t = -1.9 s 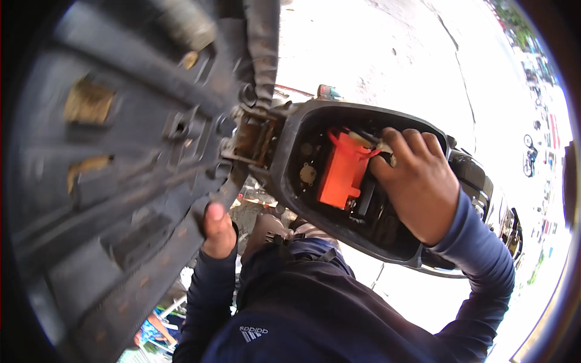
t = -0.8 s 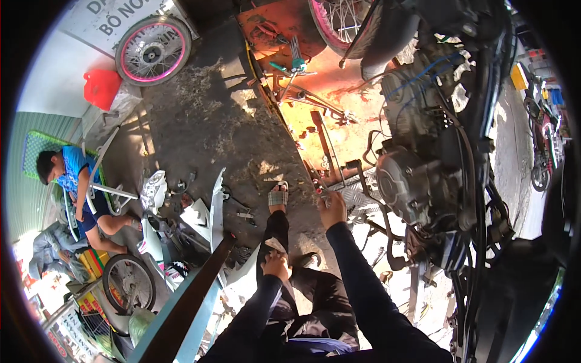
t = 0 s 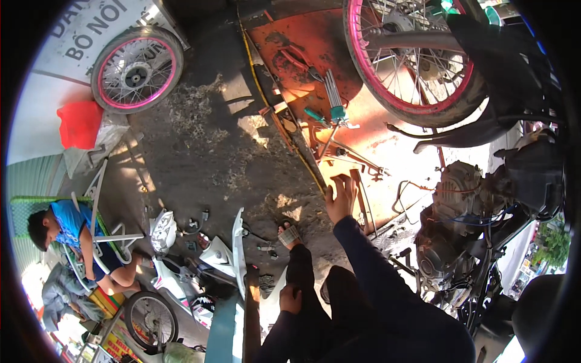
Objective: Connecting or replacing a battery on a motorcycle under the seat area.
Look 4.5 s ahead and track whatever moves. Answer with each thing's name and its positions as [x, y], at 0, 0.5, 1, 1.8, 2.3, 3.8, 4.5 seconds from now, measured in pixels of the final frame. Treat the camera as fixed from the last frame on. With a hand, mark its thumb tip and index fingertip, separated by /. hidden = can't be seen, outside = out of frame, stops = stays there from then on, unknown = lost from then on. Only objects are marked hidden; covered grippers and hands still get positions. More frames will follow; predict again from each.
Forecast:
left hand: [301, 291]/[298, 286] [226, 295]/[227, 292] [139, 98]/[139, 98] outside outside unknown
right hand: [331, 188]/[334, 179] [324, 214]/[330, 217] [261, 114]/[263, 118] [335, 11]/[333, 18] outside outside outside

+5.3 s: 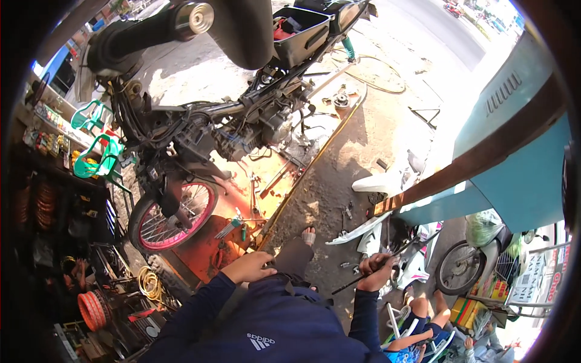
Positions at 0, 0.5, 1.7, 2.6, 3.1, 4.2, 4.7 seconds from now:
T-handle socket wrench: [381, 266] [405, 37] [263, 24] [259, 16] [252, 16] [250, 16] [267, 18]
left hand: [276, 271]/[274, 262] [298, 119]/[290, 113] [288, 86]/[273, 94] [276, 66]/[261, 68] [269, 65]/[257, 67] [274, 74]/[267, 72] [273, 58]/[267, 58]
right hand: [398, 256]/[381, 260] [414, 32]/[396, 36] [263, 26]/[258, 25] [258, 23]/[256, 23] [254, 22]/[251, 21] [253, 18]/[249, 19] [271, 21]/[264, 20]

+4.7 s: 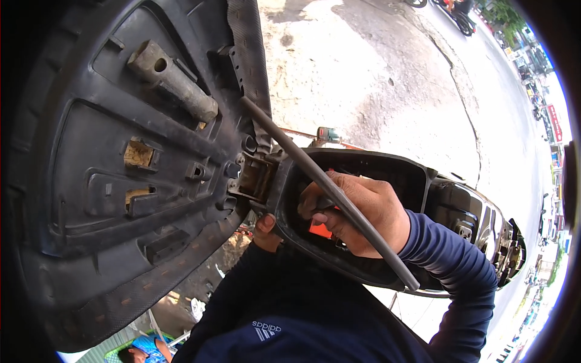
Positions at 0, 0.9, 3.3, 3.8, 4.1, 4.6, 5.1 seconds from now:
T-handle socket wrench: [325, 198] [338, 199] [287, 232] [294, 190] [383, 174] [475, 243] [414, 288]
left hand: [270, 220]/[295, 189] [263, 221]/[291, 196] [231, 213]/[254, 193] [336, 283]/[327, 266] [372, 281]/[359, 271] [364, 275]/[357, 266] [361, 270]/[357, 256]
right hand: [314, 216]/[309, 196] [331, 215]/[316, 171] [285, 261]/[291, 239] [297, 223]/[290, 206] [365, 210]/[366, 183] [463, 252]/[456, 242] [412, 302]/[415, 285]

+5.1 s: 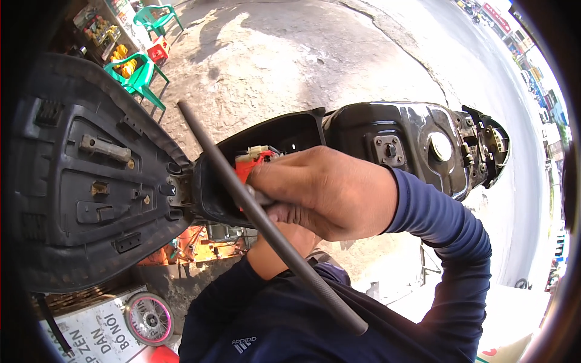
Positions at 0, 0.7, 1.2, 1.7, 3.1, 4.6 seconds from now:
T-handle socket wrench: [261, 201] [248, 177] [230, 201] [208, 179] [269, 174] [291, 194]
left hand: [320, 232]/[311, 220] [323, 234]/[301, 227] [311, 235]/[293, 233] [298, 236]/[283, 227] [324, 221]/[303, 219] [326, 230]/[316, 219]
right hand: [269, 216]/[262, 199] [265, 213]/[258, 197] [251, 221]/[226, 198] [214, 199]/[213, 181] [274, 191]/[269, 177] [304, 206]/[287, 198]

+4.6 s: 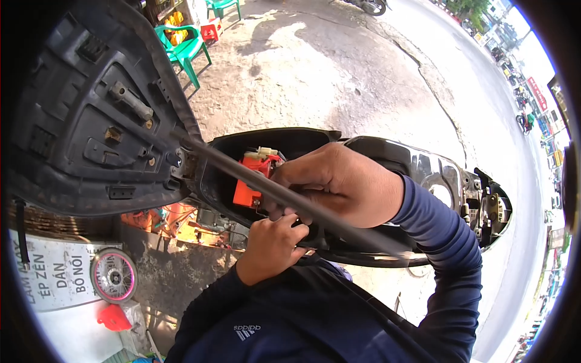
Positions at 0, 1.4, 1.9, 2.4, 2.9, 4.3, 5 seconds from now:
T-handle socket wrench: [280, 195] [225, 178] [266, 163] [289, 159] [290, 170] [473, 138] [422, 176]
left hand: [307, 247]/[301, 234] [289, 200]/[275, 195] [303, 188]/[286, 188] [313, 185]/[297, 184] [304, 180]/[298, 176] [311, 241]/[300, 224] [421, 234]/[419, 179]
right hand: [287, 211]/[274, 198] [248, 200]/[246, 174] [252, 166]/[268, 144] [261, 161]/[282, 149] [269, 137]/[261, 124] unknown

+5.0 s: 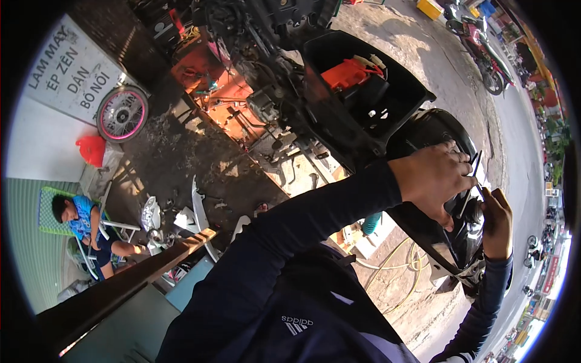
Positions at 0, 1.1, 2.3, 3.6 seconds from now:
left hand: [448, 226]/[472, 177] [192, 146]/[189, 151] [146, 29]/[146, 29] [189, 19]/[189, 21]
right hand: [488, 207]/[483, 188] [204, 127]/[215, 132] [178, 74]/[178, 80] [233, 52]/[236, 56]

